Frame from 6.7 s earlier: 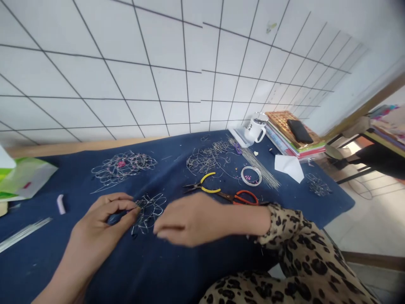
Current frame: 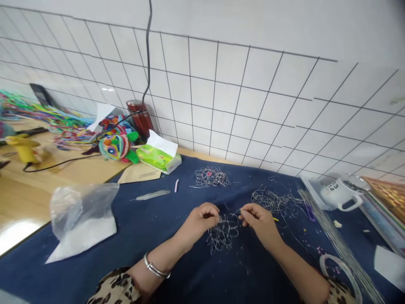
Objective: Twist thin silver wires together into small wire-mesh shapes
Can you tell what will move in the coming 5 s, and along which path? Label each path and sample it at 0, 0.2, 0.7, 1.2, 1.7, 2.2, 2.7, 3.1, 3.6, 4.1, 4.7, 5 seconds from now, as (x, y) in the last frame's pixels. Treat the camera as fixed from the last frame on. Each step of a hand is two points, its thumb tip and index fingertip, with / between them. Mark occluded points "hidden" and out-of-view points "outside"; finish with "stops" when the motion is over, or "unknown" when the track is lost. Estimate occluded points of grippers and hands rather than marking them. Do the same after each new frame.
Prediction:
small silver wire-mesh bundle: (222, 233) (216, 206) (219, 217) (218, 222) (229, 225) (244, 229) stops
thin silver wire piece: (237, 212) (236, 212) (237, 215) (235, 219) (244, 213) (258, 203) (259, 206) (259, 203) (258, 206) (257, 203) (259, 208) (254, 206)
left hand: (218, 218)/(219, 220) (213, 213)/(217, 215) (219, 241)/(226, 235) (214, 254)/(225, 243) (233, 227)/(241, 220) (260, 207)/(258, 208) (255, 205)/(253, 211) (253, 205)/(253, 211) (253, 206)/(255, 211) (250, 203)/(253, 204) (255, 209)/(255, 214) (255, 208)/(251, 215)
right hand: (244, 212)/(242, 213) (244, 211)/(242, 212) (245, 213)/(242, 213) (243, 216)/(239, 215) (252, 210)/(248, 210) (265, 204)/(260, 203) (271, 198)/(268, 200) (267, 203)/(264, 201) (265, 205)/(265, 209) (267, 204)/(267, 209) (269, 203)/(265, 203) (261, 211)/(255, 205)

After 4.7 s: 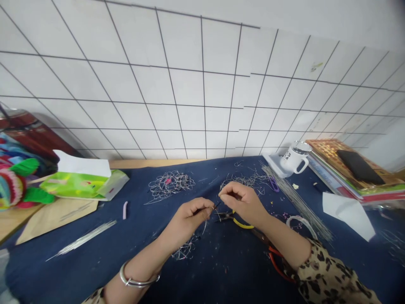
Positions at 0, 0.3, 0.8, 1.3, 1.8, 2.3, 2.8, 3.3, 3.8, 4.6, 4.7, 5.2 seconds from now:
left hand: (212, 208)/(215, 213) (212, 207)/(209, 216) (208, 207)/(210, 211) (210, 202)/(211, 201) (209, 199)/(211, 210) (214, 209)/(213, 214) (211, 208)/(213, 211) (210, 210)/(213, 215) (207, 214)/(210, 215) (206, 209)/(208, 212) (206, 208)/(208, 210) (208, 212)/(211, 216)
right hand: (224, 196)/(221, 198) (219, 207)/(211, 204) (221, 209)/(218, 211) (218, 207)/(217, 207) (219, 209)/(218, 209) (223, 205)/(223, 208) (220, 212)/(220, 213) (220, 207)/(219, 208) (221, 212)/(219, 214) (227, 206)/(225, 208) (228, 205)/(225, 207) (225, 200)/(222, 204)

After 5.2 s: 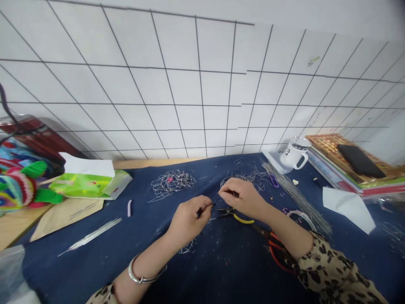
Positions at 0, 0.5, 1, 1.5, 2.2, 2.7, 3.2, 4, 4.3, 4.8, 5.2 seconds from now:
right hand: (223, 196)/(221, 199) (219, 206)/(217, 209) (225, 205)/(222, 206) (221, 207)/(219, 209) (219, 204)/(216, 206) (222, 201)/(218, 203) (218, 206)/(217, 209) (224, 199)/(223, 202) (218, 208)/(217, 209) (224, 202)/(222, 206) (221, 203)/(221, 207)

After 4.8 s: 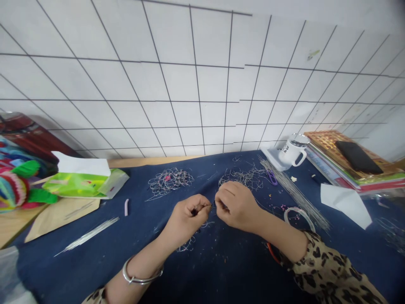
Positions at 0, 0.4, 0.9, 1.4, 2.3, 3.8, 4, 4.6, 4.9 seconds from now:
left hand: (207, 209)/(208, 213) (210, 205)/(212, 207) (207, 204)/(209, 208) (204, 199)/(208, 200) (202, 198)/(204, 203) (201, 201)/(208, 200) (204, 201)/(209, 205) (211, 207)/(210, 209) (208, 202)/(206, 205)
right hand: (222, 201)/(220, 204) (219, 202)/(218, 205) (218, 204)/(217, 208) (219, 200)/(217, 204) (217, 205)/(213, 198) (216, 199)/(211, 201) (215, 200)/(211, 201) (213, 203)/(213, 202) (215, 197)/(217, 198)

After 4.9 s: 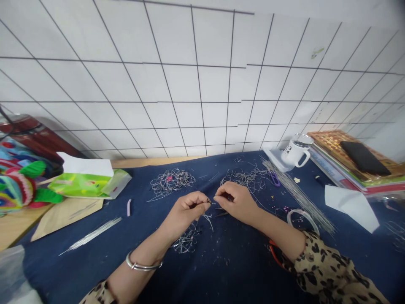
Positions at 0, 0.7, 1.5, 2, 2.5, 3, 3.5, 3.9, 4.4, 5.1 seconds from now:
right hand: (217, 199)/(218, 200) (218, 203)/(215, 207) (217, 200)/(215, 202) (216, 199)/(213, 201) (219, 195)/(218, 197) (221, 196)/(220, 197) (218, 204)/(215, 205) (221, 206)/(218, 208) (222, 208)/(219, 211) (220, 205)/(218, 208)

